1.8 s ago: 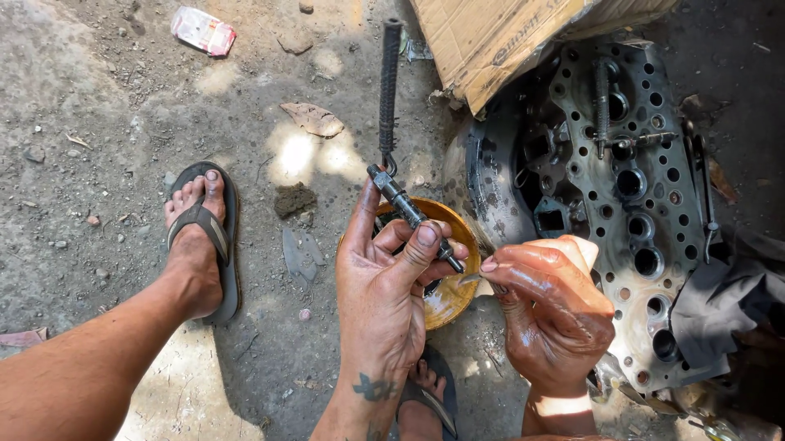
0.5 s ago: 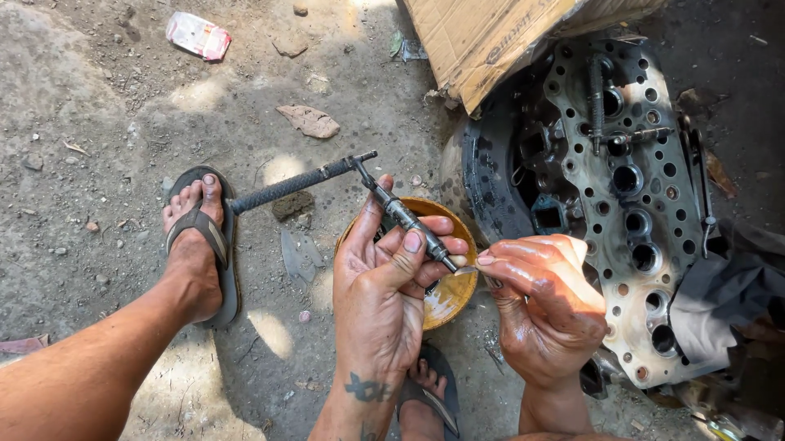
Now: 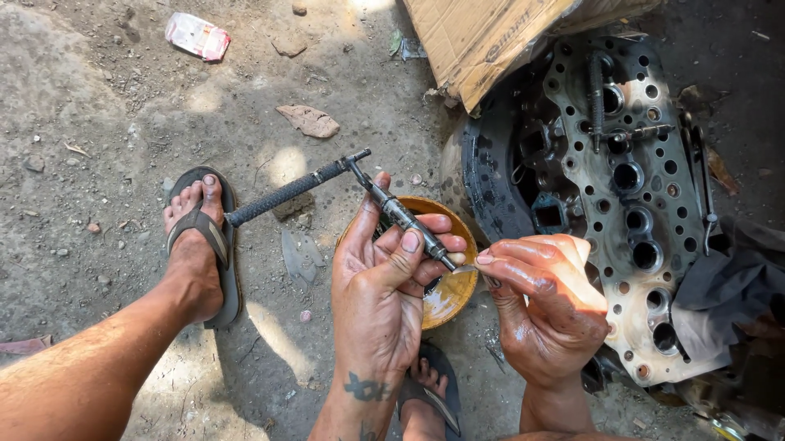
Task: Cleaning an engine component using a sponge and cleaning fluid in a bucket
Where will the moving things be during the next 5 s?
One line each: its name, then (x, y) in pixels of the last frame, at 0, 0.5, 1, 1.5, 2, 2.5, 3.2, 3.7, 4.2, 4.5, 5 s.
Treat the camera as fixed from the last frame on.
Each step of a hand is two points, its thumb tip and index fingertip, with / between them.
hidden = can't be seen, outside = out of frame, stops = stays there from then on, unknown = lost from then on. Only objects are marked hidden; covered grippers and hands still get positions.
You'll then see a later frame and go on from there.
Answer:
left hand: (420, 235)/(393, 179) (419, 236)/(389, 176) (420, 235)/(379, 170) (422, 234)/(380, 170) (418, 233)/(401, 186) (418, 234)/(399, 180) (417, 235)/(397, 178) (418, 237)/(394, 178) (418, 237)/(399, 178) (419, 238)/(405, 181) (416, 241)/(406, 180)

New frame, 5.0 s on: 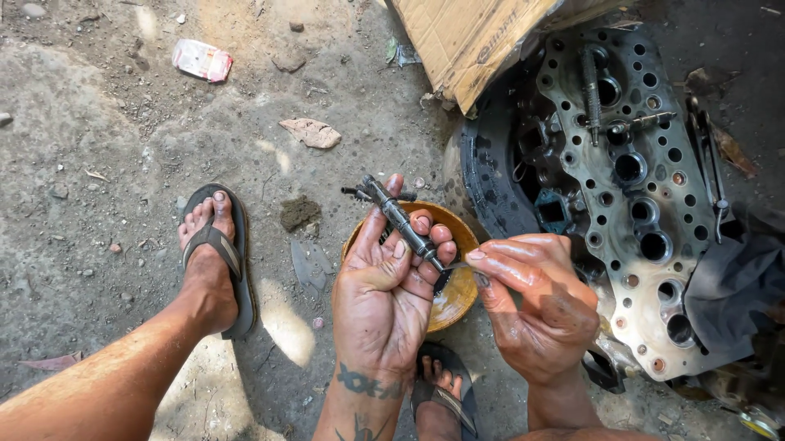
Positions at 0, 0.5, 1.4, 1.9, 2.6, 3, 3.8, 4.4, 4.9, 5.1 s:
fuel injector with black hose: (400, 222) (386, 220) (369, 219) (345, 210) (353, 216) (367, 230) (380, 237) (371, 240) (373, 232) (379, 229)
left hand: (409, 244)/(398, 185) (398, 243)/(378, 183) (383, 238)/(345, 187) (367, 225)/(318, 192) (373, 227)/(333, 201) (388, 236)/(370, 218) (398, 236)/(384, 228) (387, 238)/(373, 232) (386, 228)/(375, 220) (395, 224)/(383, 212)
right hand: (480, 270)/(473, 263) (470, 265)/(467, 257) (461, 273)/(451, 255) (431, 287)/(419, 276) (428, 283)/(418, 255) (418, 279)/(426, 264) (430, 261)/(418, 243) (422, 247)/(417, 237) (409, 262)/(412, 246) (425, 254)/(432, 245)

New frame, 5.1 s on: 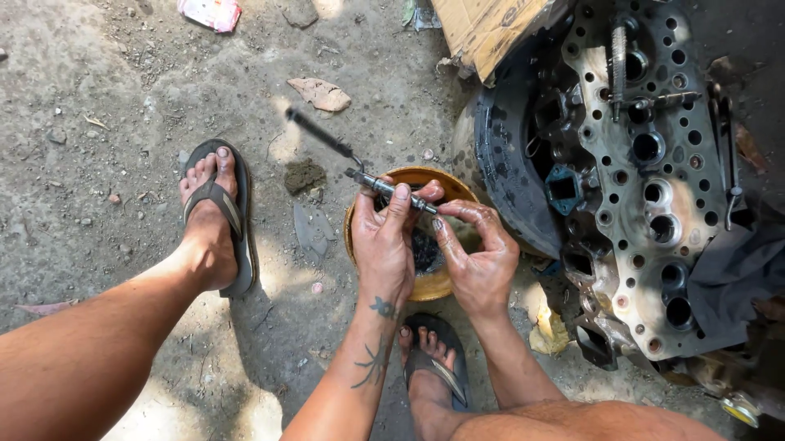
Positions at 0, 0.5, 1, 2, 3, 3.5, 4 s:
fuel injector with black hose: (390, 191) (429, 191) (419, 179) (437, 180) (600, 151) (652, 115) (672, 110)
left hand: (407, 186)/(394, 174) (430, 190)/(443, 172) (424, 184)/(433, 152) (434, 217)/(428, 163) (395, 228)/(391, 198) (398, 228)/(400, 201) (394, 226)/(405, 210)
right hand: (434, 220)/(442, 211) (442, 224)/(454, 224) (453, 229)/(451, 226) (430, 207)/(443, 185) (627, 169)/(597, 144) (680, 149)/(659, 117) (517, 228)/(494, 210)

